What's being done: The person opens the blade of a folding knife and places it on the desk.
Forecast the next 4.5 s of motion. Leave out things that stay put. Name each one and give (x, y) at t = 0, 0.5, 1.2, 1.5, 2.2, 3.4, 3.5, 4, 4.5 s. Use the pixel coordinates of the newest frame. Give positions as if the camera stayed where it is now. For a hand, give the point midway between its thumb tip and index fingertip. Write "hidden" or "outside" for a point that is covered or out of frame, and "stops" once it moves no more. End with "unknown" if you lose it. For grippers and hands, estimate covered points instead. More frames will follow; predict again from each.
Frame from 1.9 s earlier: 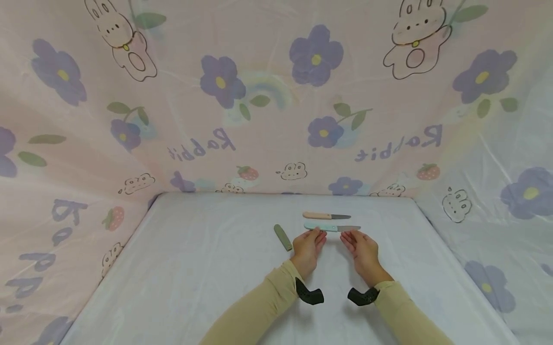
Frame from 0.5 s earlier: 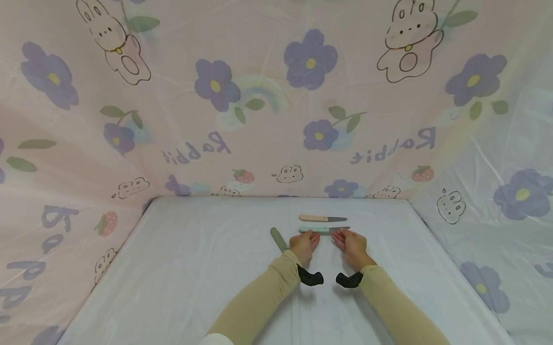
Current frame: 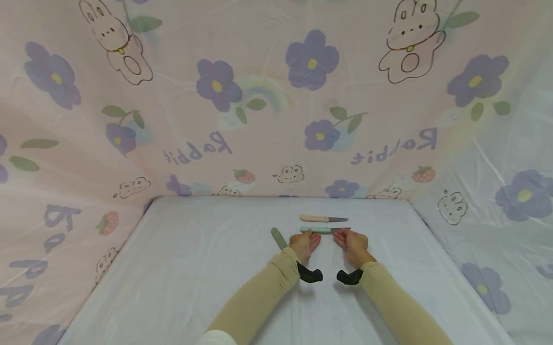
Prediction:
left hand: (315, 232) (315, 233) (315, 233) (315, 234) (313, 230) (261, 227) (261, 230) (270, 238) (276, 239)
right hand: (346, 231) (346, 231) (348, 231) (348, 231) (347, 229) (304, 231) (301, 232) (294, 237) (292, 236)

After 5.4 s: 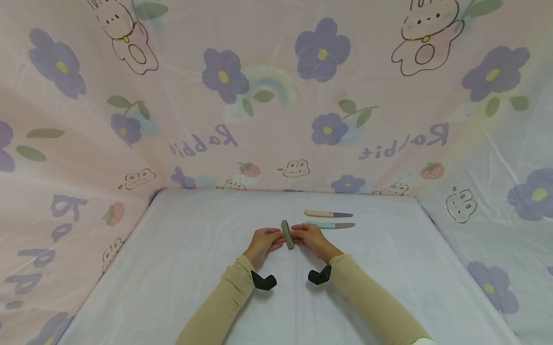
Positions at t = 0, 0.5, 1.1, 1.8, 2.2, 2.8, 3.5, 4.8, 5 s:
olive green folding knife: (288, 235) (289, 236) (291, 236) (293, 236) (297, 234) (306, 234) (306, 239) (308, 253) (307, 252)
left hand: (284, 234) (286, 235) (286, 235) (292, 234) (297, 232) (306, 232) (310, 236) (311, 250) (309, 249)
right hand: (294, 231) (294, 233) (295, 233) (298, 235) (302, 232) (311, 234) (312, 242) (319, 249) (322, 250)

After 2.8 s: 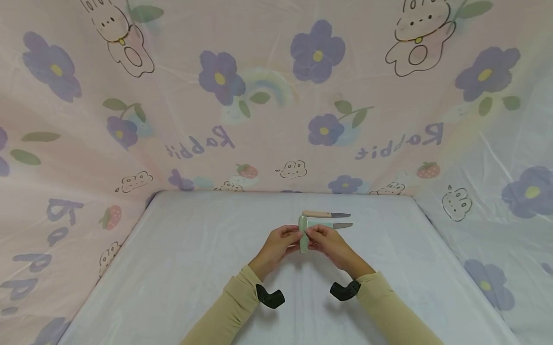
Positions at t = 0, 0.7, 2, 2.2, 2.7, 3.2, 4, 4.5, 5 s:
olive green folding knife: (303, 234) (304, 239) (306, 253) (304, 252) (304, 252) (304, 250) (307, 246) (308, 242) (308, 241)
left hand: (304, 232) (307, 236) (309, 250) (307, 249) (304, 247) (302, 245) (298, 241) stops
right hand: (308, 234) (310, 242) (317, 249) (320, 250) (325, 251) (330, 250) (336, 247) stops

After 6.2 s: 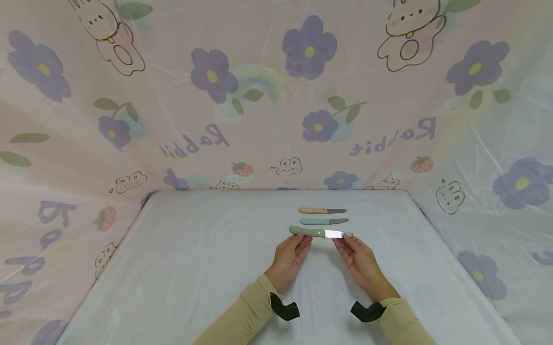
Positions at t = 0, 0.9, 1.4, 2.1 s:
olive green folding knife: (321, 233) (332, 236) (330, 234) (326, 234)
left hand: (306, 234) (320, 240) (319, 239) (315, 237)
right hand: (347, 237) (359, 235) (354, 235) (352, 233)

